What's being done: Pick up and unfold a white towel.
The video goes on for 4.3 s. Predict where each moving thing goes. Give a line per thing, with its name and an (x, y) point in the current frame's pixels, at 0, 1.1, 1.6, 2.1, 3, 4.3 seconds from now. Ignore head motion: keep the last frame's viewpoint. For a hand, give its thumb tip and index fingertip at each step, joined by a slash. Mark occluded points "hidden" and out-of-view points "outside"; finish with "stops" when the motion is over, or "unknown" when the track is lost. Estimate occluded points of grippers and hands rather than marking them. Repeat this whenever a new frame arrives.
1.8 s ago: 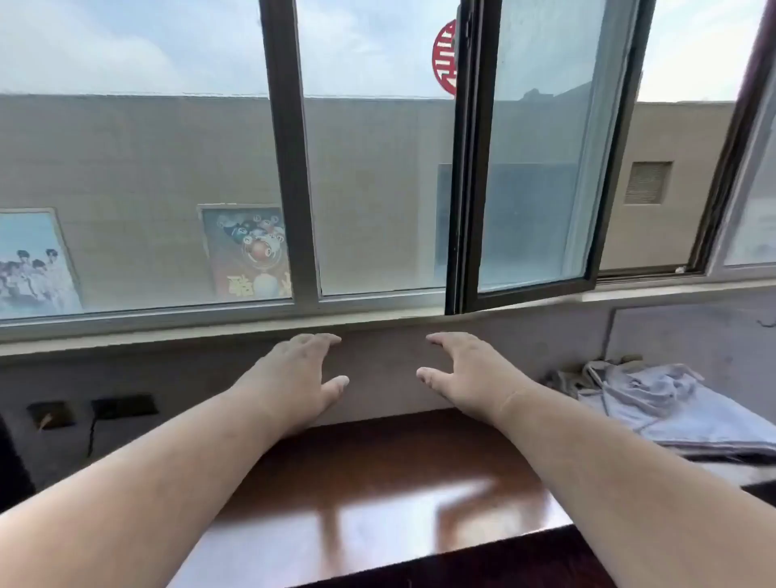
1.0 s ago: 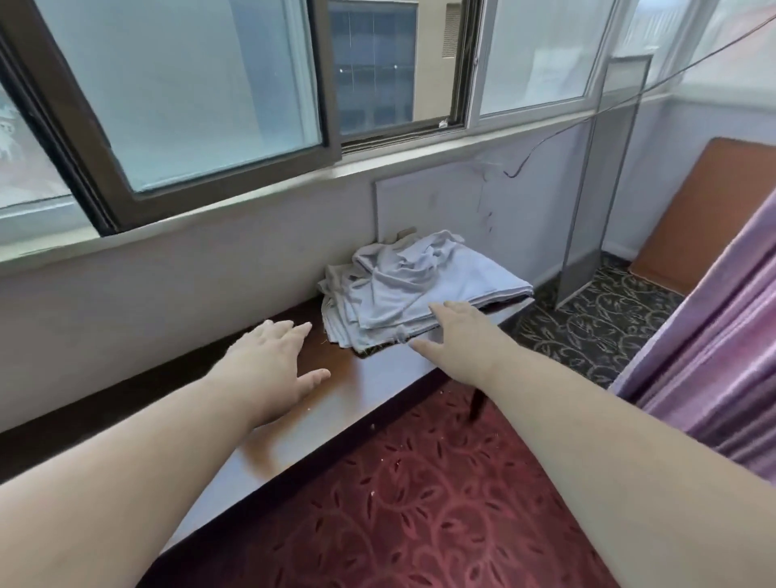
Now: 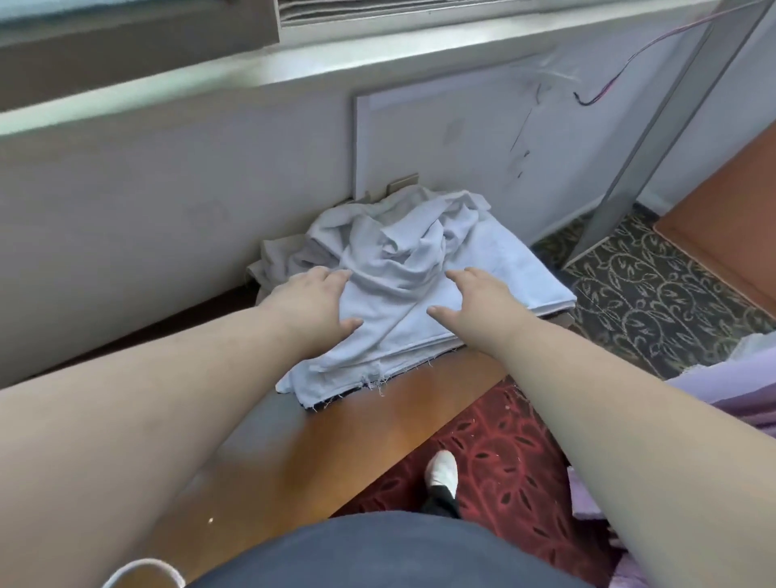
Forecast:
white towel: (406, 249) (409, 208) (293, 246) outside outside outside
left hand: (361, 315)/(346, 263) (393, 215)/(392, 203) (274, 243)/(273, 232) outside outside outside
right hand: (431, 305)/(450, 265) (405, 219)/(403, 189) (271, 260)/(259, 221) unknown

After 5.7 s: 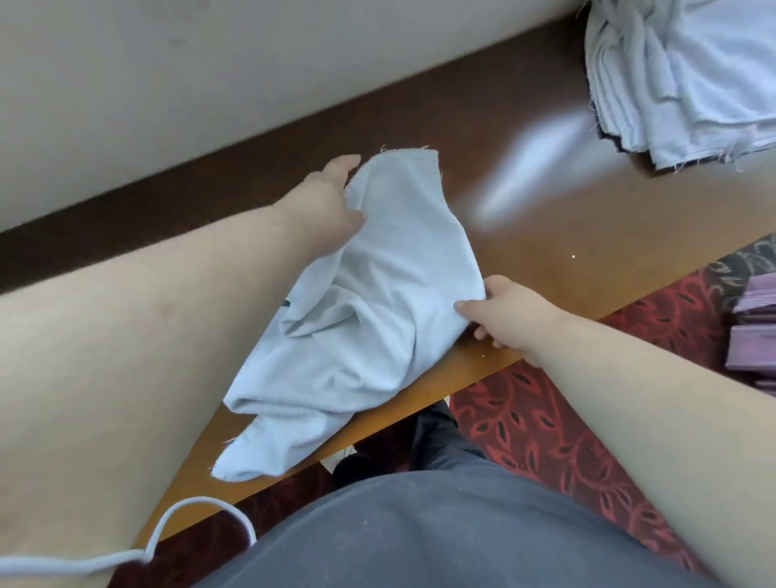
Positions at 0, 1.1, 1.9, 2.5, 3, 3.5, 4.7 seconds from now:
white towel: (358, 315) (348, 291) (355, 258) (348, 249) (327, 224) (338, 285) (284, 325)
left hand: (370, 207)/(351, 151) (320, 362)/(289, 315) (403, 260)/(381, 220) (407, 254)/(400, 218) (172, 318)/(179, 320) (204, 374)/(168, 324) (26, 484)/(36, 479)
right hand: (459, 299)/(467, 299) (353, 265)/(347, 218) (437, 320)/(461, 266) (463, 250)/(480, 209) (165, 285)/(168, 249) (153, 312)/(165, 271) (29, 292)/(22, 287)

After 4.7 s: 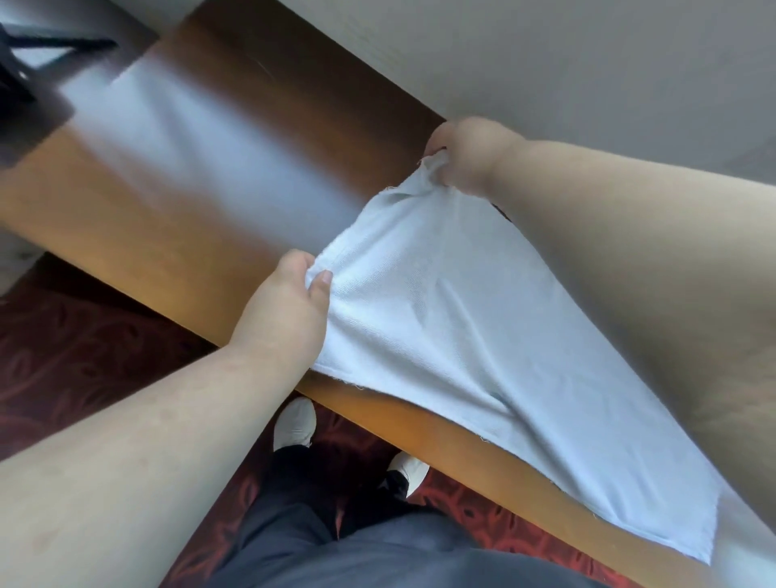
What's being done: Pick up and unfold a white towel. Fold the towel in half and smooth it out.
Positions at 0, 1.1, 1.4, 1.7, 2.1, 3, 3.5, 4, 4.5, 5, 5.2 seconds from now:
white towel: (497, 352) (465, 289) (465, 289) (465, 289) (465, 289) (549, 389) (567, 422) (578, 389) (530, 335) (465, 274) (434, 246)
left hand: (321, 267)/(314, 266) (323, 293)/(335, 241) (315, 317)/(345, 274) (455, 373)/(490, 368) (598, 420)/(590, 405) (717, 376)/(687, 353) unknown
right hand: (442, 168)/(431, 157) (361, 179)/(383, 137) (484, 308)/(511, 285) (578, 418)/(609, 406) (617, 475)/(650, 461) (649, 513)/(688, 512) (652, 512)/(683, 521) (656, 508)/(681, 517) (608, 469)/(629, 481) (369, 349)/(410, 359) (301, 279)/(322, 282)

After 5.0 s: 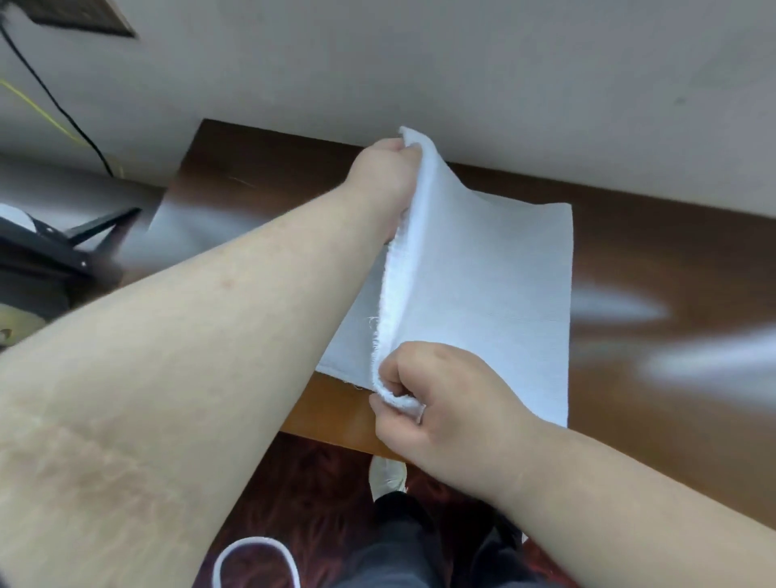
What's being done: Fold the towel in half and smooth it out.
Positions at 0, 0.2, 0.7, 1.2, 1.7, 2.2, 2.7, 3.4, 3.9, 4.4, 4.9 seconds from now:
white towel: (467, 291) (432, 273) (427, 298) (453, 302) (495, 317) (503, 317) (503, 317) (503, 317) (503, 317) (508, 318) (535, 344)
left hand: (415, 143)/(419, 142) (369, 137)/(372, 141) (364, 201)/(358, 171) (439, 313)/(440, 273) (469, 318)/(499, 280) (427, 365)/(420, 309) (481, 275)/(479, 250) (451, 239)/(445, 199) (402, 457)/(402, 429) (363, 415)/(371, 403) (378, 419)/(389, 416)
right hand: (381, 402)/(413, 403) (310, 356)/(325, 354) (390, 258)/(382, 246) (490, 293)/(517, 256) (527, 369)/(562, 333) (517, 355)/(543, 309) (547, 269)/(562, 239) (576, 248)/(600, 217) (584, 499)/(584, 463) (637, 462)/(629, 444) (686, 457)/(684, 454)

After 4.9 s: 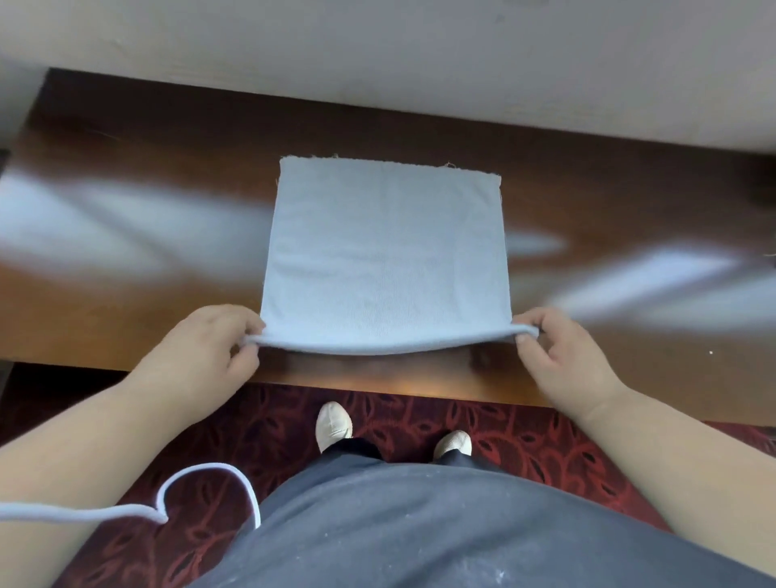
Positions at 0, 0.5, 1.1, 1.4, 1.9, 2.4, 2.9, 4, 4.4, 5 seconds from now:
white towel: (388, 257) (387, 215) (388, 210) (390, 207) (380, 197) (359, 208) (365, 201) (385, 216) (384, 224) (345, 212)
left hand: (248, 345)/(259, 340) (267, 144)/(268, 145) (278, 187)/(269, 194) (288, 231)/(271, 240) (290, 250)/(277, 243) (277, 243)/(262, 259) (274, 242)/(264, 252) (296, 203)/(263, 196) (290, 208)/(281, 212) (216, 199)/(230, 167)
right hand: (518, 337)/(517, 335) (509, 179)/(492, 160) (492, 201)/(506, 182) (492, 242)/(504, 232) (302, 204)/(283, 198) (283, 214)/(275, 208) (283, 206)/(289, 206) (486, 222)/(521, 213) (473, 227)/(483, 229) (462, 203)/(451, 161)

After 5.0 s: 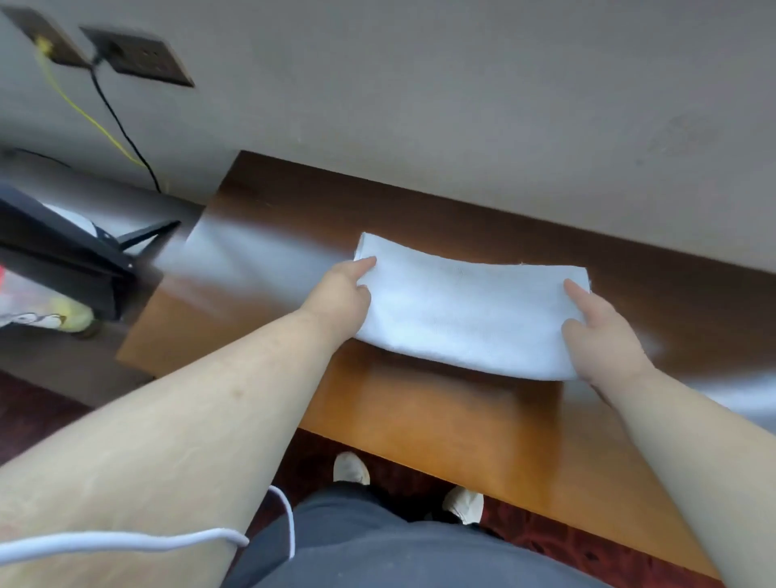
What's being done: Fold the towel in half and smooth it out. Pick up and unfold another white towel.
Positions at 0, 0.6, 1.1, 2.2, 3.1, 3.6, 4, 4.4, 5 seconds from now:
white towel: (467, 313) (279, 206) (291, 197) (289, 198) hidden hidden hidden hidden hidden
left hand: (357, 282)/(371, 255) (195, 183)/(214, 166) (223, 186)/(237, 168) (284, 204)/(291, 171) outside outside outside outside outside
right hand: (580, 321)/(571, 278) (371, 236)/(391, 192) (378, 233)/(396, 198) (325, 200)/(365, 181) unknown

